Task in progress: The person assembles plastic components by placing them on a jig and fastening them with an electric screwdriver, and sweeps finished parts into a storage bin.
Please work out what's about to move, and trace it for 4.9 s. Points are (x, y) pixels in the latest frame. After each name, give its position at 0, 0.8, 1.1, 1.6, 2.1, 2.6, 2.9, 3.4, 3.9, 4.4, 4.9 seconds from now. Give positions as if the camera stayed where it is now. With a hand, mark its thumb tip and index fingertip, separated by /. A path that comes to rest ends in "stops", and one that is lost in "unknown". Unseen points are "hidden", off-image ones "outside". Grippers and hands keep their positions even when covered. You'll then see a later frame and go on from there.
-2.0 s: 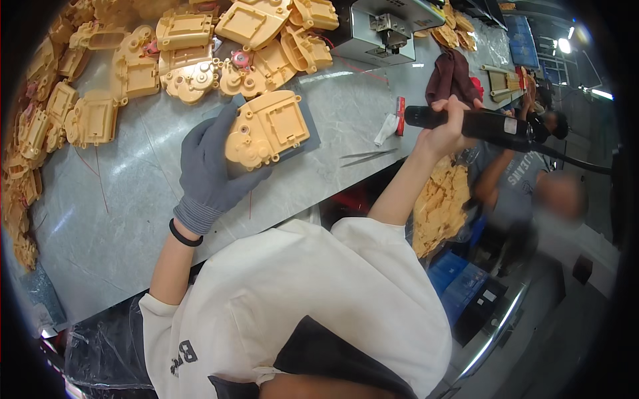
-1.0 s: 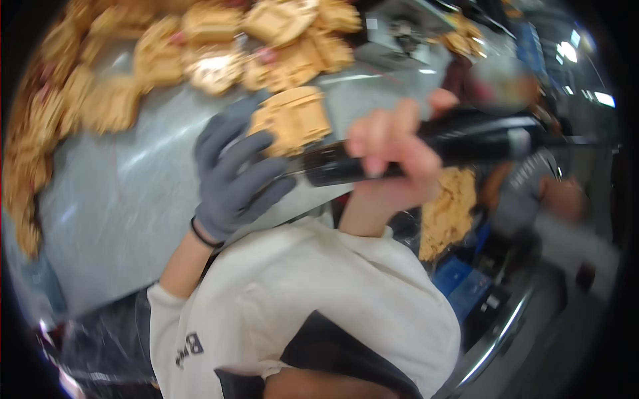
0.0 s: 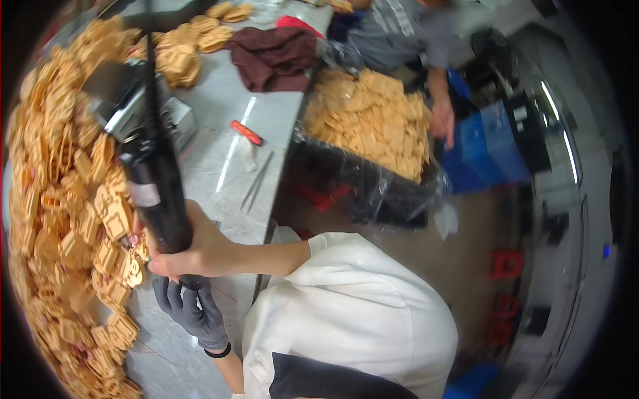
black electric screwdriver: (163, 204) (269, 175) (254, 204) (159, 225) (111, 248) (104, 250) (111, 224) (145, 64) (154, 66) (146, 72) (190, 100)
yellow plastic housing: (169, 257) (169, 257) (169, 257) (173, 264) (175, 264) (177, 263) (175, 265) (177, 254) outside hidden hidden
yellow plastic housing: (130, 274) (130, 274) (130, 274) (130, 274) (130, 274) (130, 274) (130, 274) (130, 274) (130, 274) (127, 272) (151, 283)
left hand: (203, 285)/(193, 278) (237, 274)/(227, 279) (238, 281)/(225, 275) (199, 276)/(143, 268) (198, 271)/(152, 266) (199, 273)/(155, 264) (197, 267)/(156, 257) (192, 265)/(156, 261) outside (149, 279)/(124, 259) (146, 299)/(127, 286)
right hand: (154, 270)/(140, 231) (239, 247)/(230, 191) (228, 242)/(213, 185) (145, 244)/(120, 178) (111, 273)/(92, 232) (116, 276)/(97, 247) (127, 267)/(96, 244) (128, 93)/(130, 73) (131, 87)/(137, 57) (128, 101)/(130, 74) (162, 117)/(162, 69)

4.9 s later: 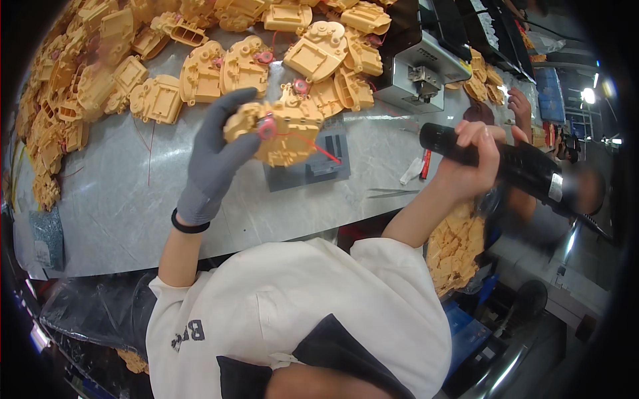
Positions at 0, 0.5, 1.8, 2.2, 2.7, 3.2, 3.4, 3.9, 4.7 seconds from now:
black electric screwdriver: (499, 162) (490, 171) (448, 192) (432, 189) (418, 185) (415, 182) (453, 160) (473, 128) (416, 194)
yellow plastic housing: (277, 132) (303, 143) (316, 149) (314, 151) (312, 153) (317, 151) (311, 151) stops
left hand: (256, 133)/(247, 94) (267, 170)/(291, 151) (310, 176)/(324, 128) (305, 180)/(300, 132) (305, 181)/(300, 131) (306, 181)/(302, 133) (304, 179)/(299, 132) (303, 177)/(293, 124) (306, 182)/(296, 124)
right hand: (485, 136)/(513, 124) (486, 155)/(511, 135) (424, 183)/(469, 145) (389, 172)/(444, 139) (380, 174)/(422, 135) (353, 170)/(401, 146) (437, 150)/(472, 114) (453, 108)/(484, 91) (387, 177)/(440, 134)

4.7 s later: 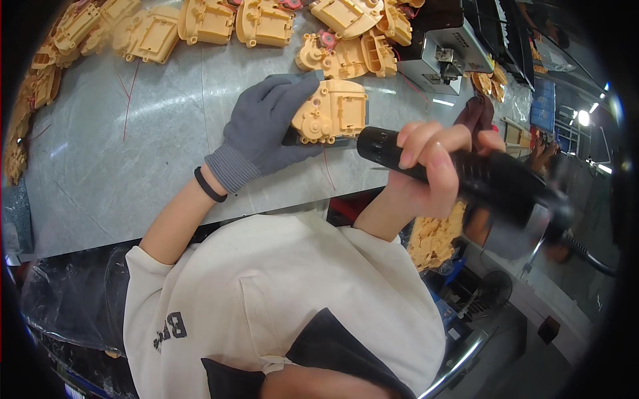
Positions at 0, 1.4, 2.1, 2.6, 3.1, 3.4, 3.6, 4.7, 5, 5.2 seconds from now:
black electric screwdriver: (464, 178) (438, 168) (510, 255) (485, 371) (518, 362) (504, 293) (528, 146) (471, 91) (460, 62) (453, 70)
yellow plastic housing: (329, 111) (329, 110) (321, 99) (321, 112) (322, 109) (321, 103) (331, 110) (327, 115) stops
left hand: (315, 143)/(321, 75) (317, 144)/(318, 75) (308, 137)/(317, 86) (290, 139)/(292, 85) (299, 152)/(303, 87) (305, 140)/(304, 82) (311, 141)/(314, 78) (313, 145)/(310, 82) stops
right hand: (439, 155)/(494, 124) (367, 152)/(435, 106) (478, 252)/(568, 178) (540, 234)/(613, 182) unknown

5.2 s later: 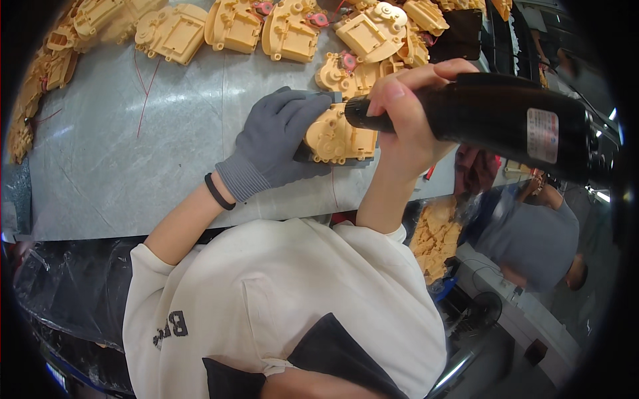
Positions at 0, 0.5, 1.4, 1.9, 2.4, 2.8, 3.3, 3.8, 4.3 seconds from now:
black electric screwdriver: (467, 115) (468, 153) (479, 172) (464, 159) (465, 160) (454, 150) (457, 147) (457, 152) (519, 169)
yellow plastic housing: (340, 133) (343, 135) (315, 144) (291, 161) hidden hidden hidden hidden hidden
yellow plastic housing: (172, 33) (172, 33) (172, 33) (172, 33) (172, 33) (182, 44) (310, 152) (329, 138) (342, 141)
left hand: (322, 162)/(328, 100) (341, 159)/(334, 99) (295, 163)/(280, 102) (273, 180)/(248, 139) (143, 113)/(124, 36) (171, 69)/(175, 15) (291, 180)/(317, 105) (305, 168)/(337, 113) (344, 168)/(375, 117)
right hand: (386, 84)/(436, 57) (432, 115)/(476, 90) (504, 176)/(507, 146) (449, 137)/(468, 131) (442, 136)/(463, 131) (438, 130)/(459, 124) (438, 122)/(458, 120) (438, 126)/(460, 123) (520, 147)/(537, 153)

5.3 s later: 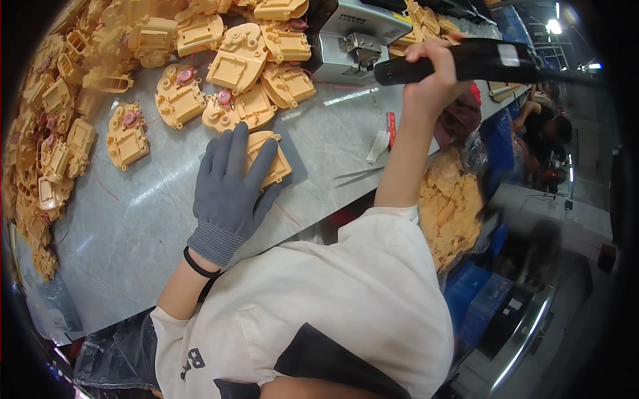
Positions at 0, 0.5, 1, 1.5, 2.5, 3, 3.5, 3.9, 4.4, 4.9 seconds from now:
black electric screwdriver: (459, 63) (484, 78) (467, 54) (474, 72) (381, 184) (352, 182) (354, 183) (345, 205) (356, 173) (445, 39)
left hand: (271, 185)/(268, 141) (271, 189)/(271, 142) (268, 190)/(266, 141) (267, 190)/(252, 141) (259, 191)/(243, 149) (264, 191)/(243, 149) (265, 190)/(245, 150) (272, 169)/(252, 130) (269, 165)/(257, 127) (254, 198)/(234, 152)
right hand: (431, 43)/(451, 32) (479, 57)/(494, 50) (439, 37)/(439, 37) (439, 47)/(461, 39) (320, 187)/(354, 112) (295, 179)/(335, 119) (313, 180)/(334, 111) (291, 193)/(343, 159) (307, 177)/(346, 114) (413, 24)/(435, 11)

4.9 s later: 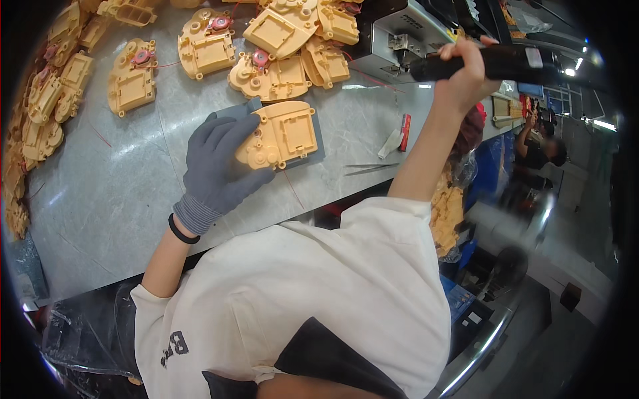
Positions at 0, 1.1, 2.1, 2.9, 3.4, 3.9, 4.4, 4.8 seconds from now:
black electric screwdriver: (484, 64) (359, 207) (489, 62) (424, 101) (364, 51) (384, 80) (473, 193) (470, 179)
yellow plastic housing: (279, 136) (275, 132) (279, 136) (277, 137) (274, 136) (277, 136) (273, 158) hidden
left hand: (262, 171)/(253, 118) (253, 149)/(255, 113) (247, 147)/(247, 108) (262, 142)/(245, 98) (263, 142)/(246, 97) (273, 150)/(249, 97) (286, 184)/(232, 106) unknown
right hand: (461, 42)/(482, 38) (276, 189)/(323, 151) (470, 36)/(493, 36) (321, 81)/(381, 7) (259, 66)/(304, 15) (279, 80)/(322, 24) (503, 199)/(534, 176) (488, 169)/(511, 150)

